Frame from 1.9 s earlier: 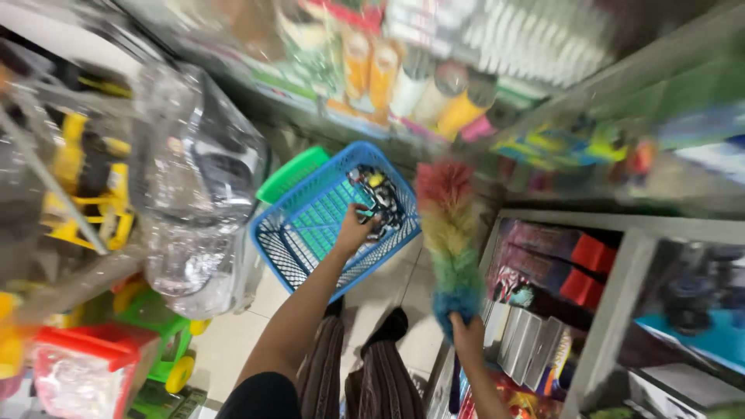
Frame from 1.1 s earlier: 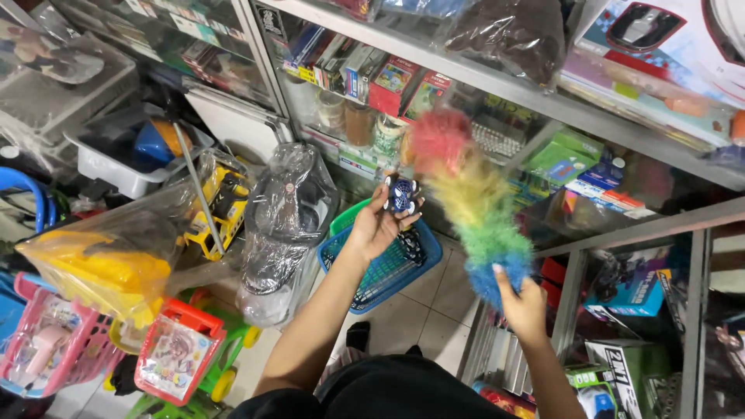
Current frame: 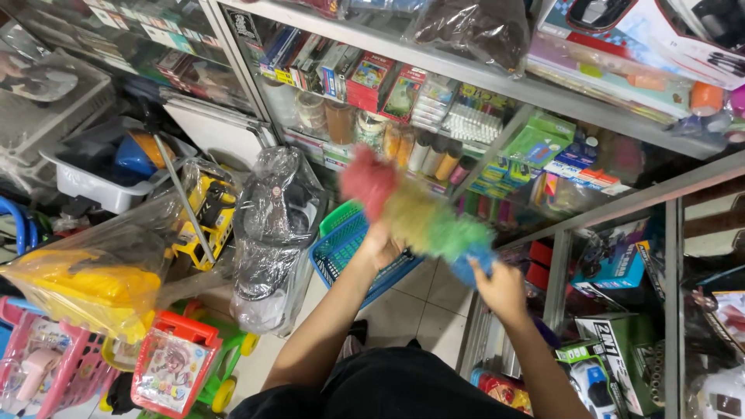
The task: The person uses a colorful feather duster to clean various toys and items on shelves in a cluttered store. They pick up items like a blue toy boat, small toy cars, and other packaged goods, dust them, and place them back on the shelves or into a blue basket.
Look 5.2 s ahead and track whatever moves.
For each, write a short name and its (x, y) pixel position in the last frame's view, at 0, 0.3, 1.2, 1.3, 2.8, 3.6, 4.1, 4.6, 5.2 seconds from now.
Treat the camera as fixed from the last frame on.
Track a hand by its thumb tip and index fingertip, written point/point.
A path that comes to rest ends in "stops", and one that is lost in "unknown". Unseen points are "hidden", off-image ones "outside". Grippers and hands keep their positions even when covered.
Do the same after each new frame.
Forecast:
rainbow feather duster: (419, 218) (428, 227) (443, 218) (431, 241) (436, 246) (465, 201) (434, 212) (444, 196) (434, 211)
dark blue patterned toy car: hidden hidden (374, 207) hidden hidden (384, 209) (373, 200) (362, 191) (360, 194)
left hand: (390, 192)/(415, 205) (377, 191)/(401, 206) (355, 193)/(372, 203) (361, 180)/(380, 187) (367, 190)/(390, 191) (404, 225)/(377, 182) (379, 205)/(361, 184) (376, 205)/(353, 179) (381, 203)/(357, 176)
right hand: (475, 263)/(488, 285) (482, 255)/(505, 280) (485, 270)/(505, 295) (484, 271)/(507, 294) (488, 280)/(507, 293) (492, 255)/(497, 268) (489, 253)/(508, 271) (486, 249)/(508, 277) (482, 252)/(505, 280)

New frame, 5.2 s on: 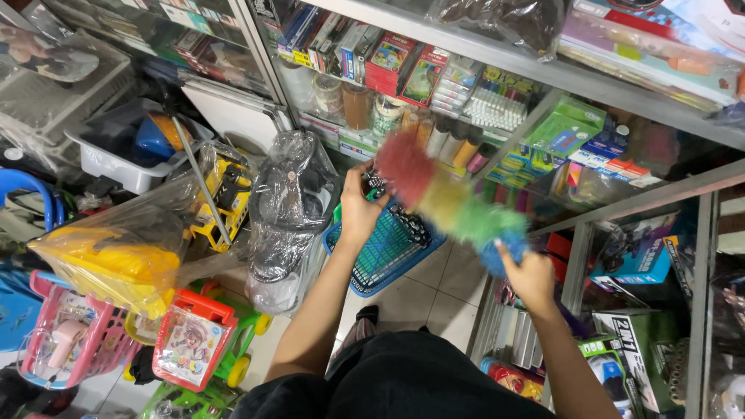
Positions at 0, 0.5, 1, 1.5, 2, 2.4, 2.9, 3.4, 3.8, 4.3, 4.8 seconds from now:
rainbow feather duster: (449, 203) (472, 187) (440, 212) (451, 199) (446, 213) (488, 193) (552, 210) (618, 203) (699, 186) (689, 174) (645, 165)
dark blue patterned toy car: (374, 183) (369, 179) (371, 181) (373, 183) (386, 182) (398, 181) (504, 212) (638, 246) (716, 247) outside outside
left hand: (395, 192)/(372, 164) (392, 186)/(363, 163) (351, 167)/(368, 171) (348, 166)/(372, 157) (361, 171)/(378, 173) (375, 161)/(400, 156) (503, 199)/(504, 204) (662, 240)/(643, 240) outside/(703, 213) (743, 205)/outside (654, 196)/(680, 191)
right hand: (498, 246)/(520, 275) (509, 241)/(518, 266) (489, 252)/(508, 277) (491, 256)/(508, 282) (495, 258)/(513, 283) (520, 255)/(527, 276) (553, 273)/(547, 278) (629, 293)/(666, 285) (676, 246)/(737, 237) outside outside

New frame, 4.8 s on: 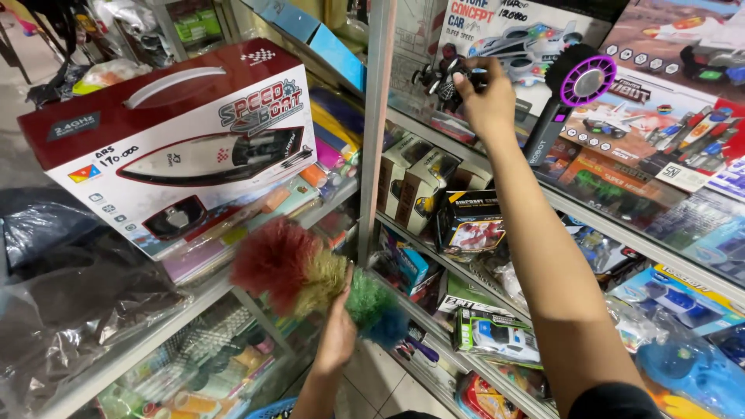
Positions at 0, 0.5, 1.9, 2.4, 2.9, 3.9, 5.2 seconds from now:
rainbow feather duster: (324, 283) (314, 281) (320, 281) (321, 284) (321, 289) (324, 300) (330, 296)
black toy car with silver wheels: (428, 78) (428, 78) (428, 78) (428, 78) (428, 78) (433, 72) (418, 99)
left hand: (348, 293)/(355, 267) (342, 292)/(347, 266) (348, 291)/(352, 266) (347, 296)/(353, 269) (348, 298)/(354, 272) (346, 307)/(353, 285) (358, 306)/(361, 281)
right hand: (459, 83)/(470, 66) (467, 86)/(477, 84) (457, 98)/(473, 81) (458, 99)/(471, 88) (454, 104)/(472, 80) (428, 89)/(447, 61) (421, 138)/(416, 114)

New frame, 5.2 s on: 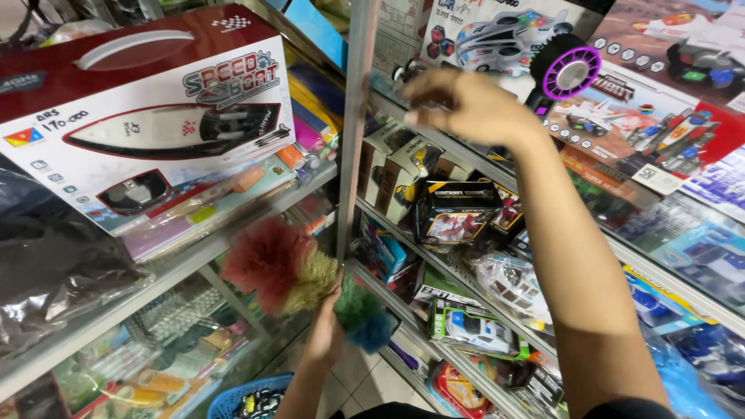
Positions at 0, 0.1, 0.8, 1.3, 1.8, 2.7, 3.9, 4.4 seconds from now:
rainbow feather duster: (312, 282) (315, 281) (312, 304) (260, 372) (262, 368) (270, 347) (278, 342) (279, 354)
black and purple handheld fan: (553, 90) (553, 90) (553, 90) (553, 90) (523, 98) (452, 234) (460, 237) (455, 239)
left hand: (340, 293)/(346, 268) (340, 293)/(348, 270) (345, 314)/(345, 285) (287, 373)/(300, 348) (290, 368)/(302, 340) (298, 356)/(308, 329) (307, 353)/(314, 323) (307, 362)/(316, 343)
right hand: (411, 122)/(407, 96) (414, 179)/(396, 153) (393, 338)/(383, 303) (542, 146)/(586, 119) (487, 101)/(559, 61) (434, 240)/(469, 200) (448, 246)/(472, 209) (373, 401)/(353, 359)

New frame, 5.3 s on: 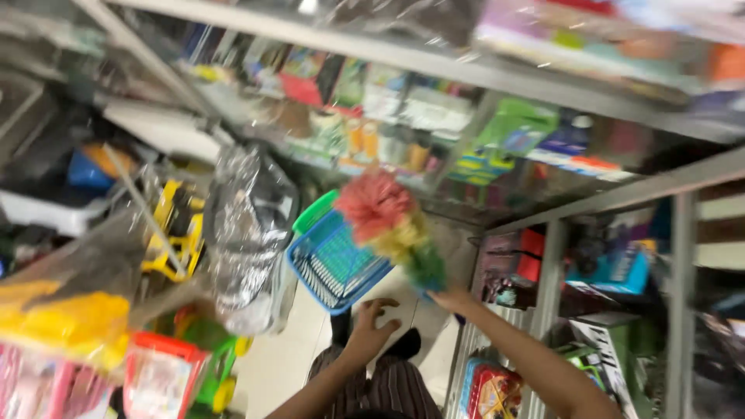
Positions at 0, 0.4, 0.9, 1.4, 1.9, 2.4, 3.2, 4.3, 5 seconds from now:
rainbow feather duster: (398, 236) (410, 266) (445, 265) (438, 275) (429, 253) (377, 201) (366, 237) (359, 240) (323, 207)
blue and white patterned toy car: hidden hidden hidden (375, 232) (344, 225) (300, 213) (295, 237) hidden (279, 249)
left hand: (397, 322)/(396, 304) (350, 313)/(349, 301) (361, 253)/(359, 244) (379, 237)/(372, 232) (351, 227)/(348, 219) (302, 219)/(295, 201) (279, 225)/(283, 215) (271, 224)/(277, 212) (263, 223)/(286, 224)
right hand: (427, 289)/(424, 276) (424, 305)/(430, 298) (419, 286)/(426, 290) (414, 298)/(421, 297) (413, 300)/(414, 303) (412, 260)/(423, 256) (410, 287)/(427, 294) (410, 289)/(425, 290) (367, 262)/(380, 250)

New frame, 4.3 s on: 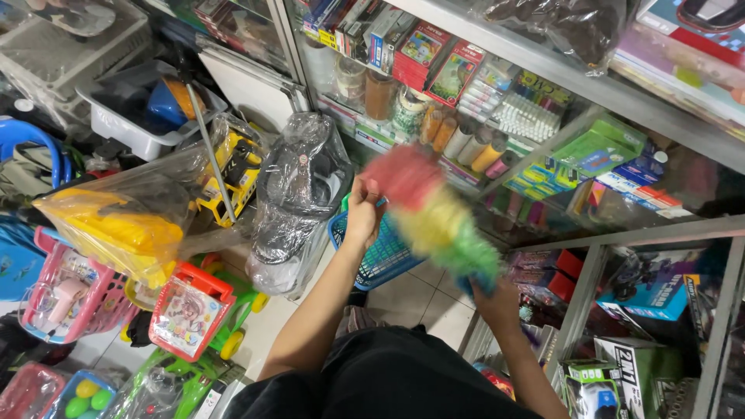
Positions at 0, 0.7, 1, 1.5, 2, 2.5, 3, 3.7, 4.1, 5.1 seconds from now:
rainbow feather duster: (433, 219) (420, 177) (407, 171) (342, 178) (298, 190) (286, 186) (302, 213) (302, 196) (300, 178) (388, 180)
blue and white patterned toy car: hidden (379, 198) (346, 206) (288, 220) (228, 234) (216, 236) (225, 236) (237, 236) (236, 232) (303, 201)
left hand: (370, 178)/(377, 169) (375, 171)/(391, 178) (355, 163)/(369, 172) (270, 170)/(291, 174) (194, 224)/(212, 215) (191, 241)/(204, 236) (215, 231)/(224, 226) (215, 230)/(224, 224) (215, 234)/(225, 228) (282, 192)/(289, 191)
right hand: (470, 275)/(481, 281) (447, 235)/(457, 230) (442, 223)/(455, 224) (409, 193)/(419, 187) (354, 201)/(365, 194) (350, 198)/(361, 191) (362, 204)/(369, 197) (364, 205)/(374, 198) (364, 206)/(369, 199) (412, 214)/(423, 223)

